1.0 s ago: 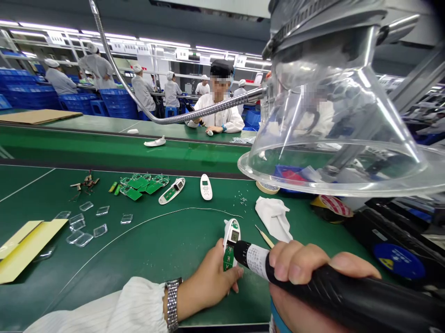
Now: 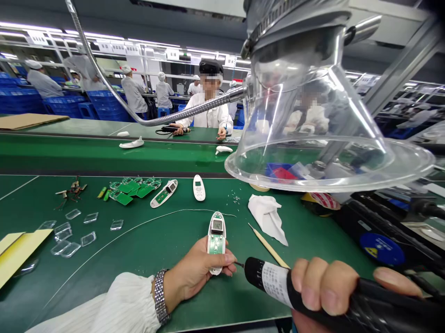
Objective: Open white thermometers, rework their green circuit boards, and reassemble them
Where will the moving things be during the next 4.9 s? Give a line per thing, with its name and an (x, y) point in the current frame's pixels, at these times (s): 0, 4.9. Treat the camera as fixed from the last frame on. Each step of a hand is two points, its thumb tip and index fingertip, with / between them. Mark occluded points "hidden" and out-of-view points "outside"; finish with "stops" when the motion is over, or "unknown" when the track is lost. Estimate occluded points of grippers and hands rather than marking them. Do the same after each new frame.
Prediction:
black electric screwdriver: (334, 300) (359, 322)
right hand: (388, 295)/(389, 282) outside/(428, 298)

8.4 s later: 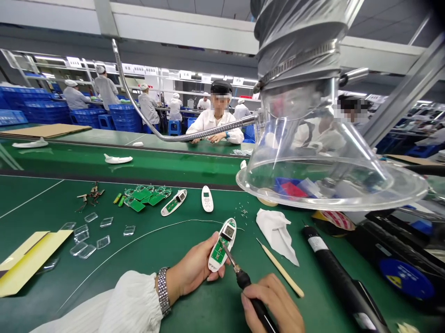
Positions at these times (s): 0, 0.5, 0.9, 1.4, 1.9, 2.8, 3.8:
soldering iron: (252, 294) (253, 293) (253, 293) (253, 295) (343, 306) hidden (269, 300)
left hand: (222, 230)/(227, 252) (221, 230)/(227, 251) (222, 230)/(227, 249) (219, 229)/(226, 247) (219, 230)/(228, 251) (231, 244)/(232, 233) (234, 251)/(230, 235)
right hand: (246, 295)/(244, 298) (248, 290)/(244, 295) (249, 292)/(245, 297) (247, 292)/(244, 296) (329, 297)/(331, 298) unknown

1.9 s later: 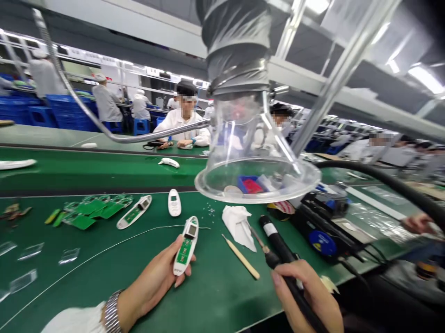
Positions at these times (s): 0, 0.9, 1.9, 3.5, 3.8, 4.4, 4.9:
soldering iron: (285, 279) hidden (228, 291) (240, 286) (248, 286) outside (361, 212)
left hand: (186, 233)/(195, 253) (196, 246)/(199, 234) (199, 253)/(197, 236) (200, 252)/(200, 236) (197, 247)/(201, 237) unknown

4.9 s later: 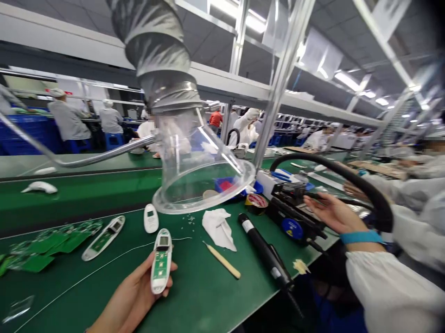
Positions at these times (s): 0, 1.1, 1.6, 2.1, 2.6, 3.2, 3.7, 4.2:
white thermometer body with green circuit board: (161, 261) (159, 254) (158, 253) (158, 254) (165, 259) (160, 258) (163, 251) (157, 254)
soldering iron: (309, 195) (292, 197) (292, 197) (292, 197) (292, 197) (292, 197) (292, 197) hidden
wooden-handled pick tool: (222, 261) (193, 284) (176, 282) (175, 267) (192, 253) (190, 265) (206, 258) hidden
left hand: (160, 254)/(171, 253) (156, 251)/(165, 245) (156, 250)/(161, 240) (161, 250)/(165, 245) (165, 257)/(172, 247) (162, 253)/(169, 248) (168, 262)/(165, 242) (152, 252)/(157, 247)
right hand: (329, 187)/(318, 193) (189, 287)/(185, 287) (172, 283)/(169, 278) (178, 274)/(170, 254) (193, 263)/(186, 241) (192, 272)/(190, 250) (192, 251)/(190, 229) (159, 242)/(156, 233)

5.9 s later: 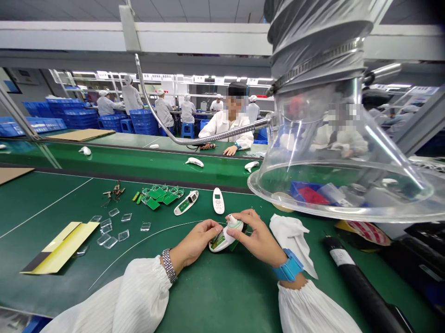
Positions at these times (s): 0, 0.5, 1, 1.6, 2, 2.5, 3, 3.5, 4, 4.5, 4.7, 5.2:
green battery: (216, 241) (219, 241) (217, 244) (219, 245) (222, 247) (223, 248) (223, 250) (224, 248) (224, 251) (212, 252) (206, 252) (151, 190)
left hand: (223, 225)/(220, 229) (226, 252)/(220, 245) (227, 253)/(222, 244) (225, 248)/(224, 244) (218, 254)/(225, 247) (220, 253)/(224, 249) (219, 254)/(221, 248) (216, 251)/(212, 246) (220, 241)/(218, 241) (226, 242)/(223, 234) (220, 226)/(223, 251) (160, 192)/(161, 189)
right hand: (229, 229)/(227, 217) (230, 228)/(227, 218) (229, 228)/(229, 217) (230, 226)/(228, 216) (230, 228)/(227, 218) (229, 228)/(227, 217) (230, 227)/(226, 217) (230, 227)/(226, 218) (229, 227)/(227, 219) (229, 227)/(226, 218) (232, 225)/(229, 215) (236, 221)/(233, 212)

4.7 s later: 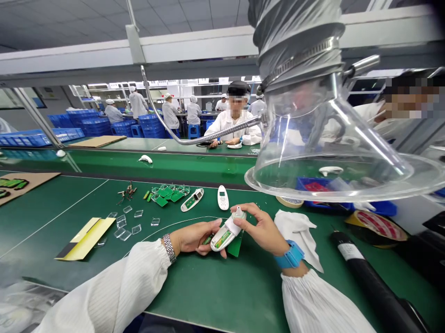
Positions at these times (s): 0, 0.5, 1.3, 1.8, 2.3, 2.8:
white thermometer body with green circuit board: (227, 232) (230, 227) (226, 230) (216, 217) (217, 220) (213, 216)
green battery: (208, 240) (158, 187) (140, 187) stops
left hand: (222, 219)/(226, 243) (167, 190)/(168, 187) (226, 214)/(231, 235) (222, 214)/(221, 224) stops
right hand: (234, 218)/(231, 209) (237, 214)/(235, 207) (234, 217)/(232, 210) (216, 238)/(214, 237) (218, 241)/(220, 243) (221, 235)/(217, 238)

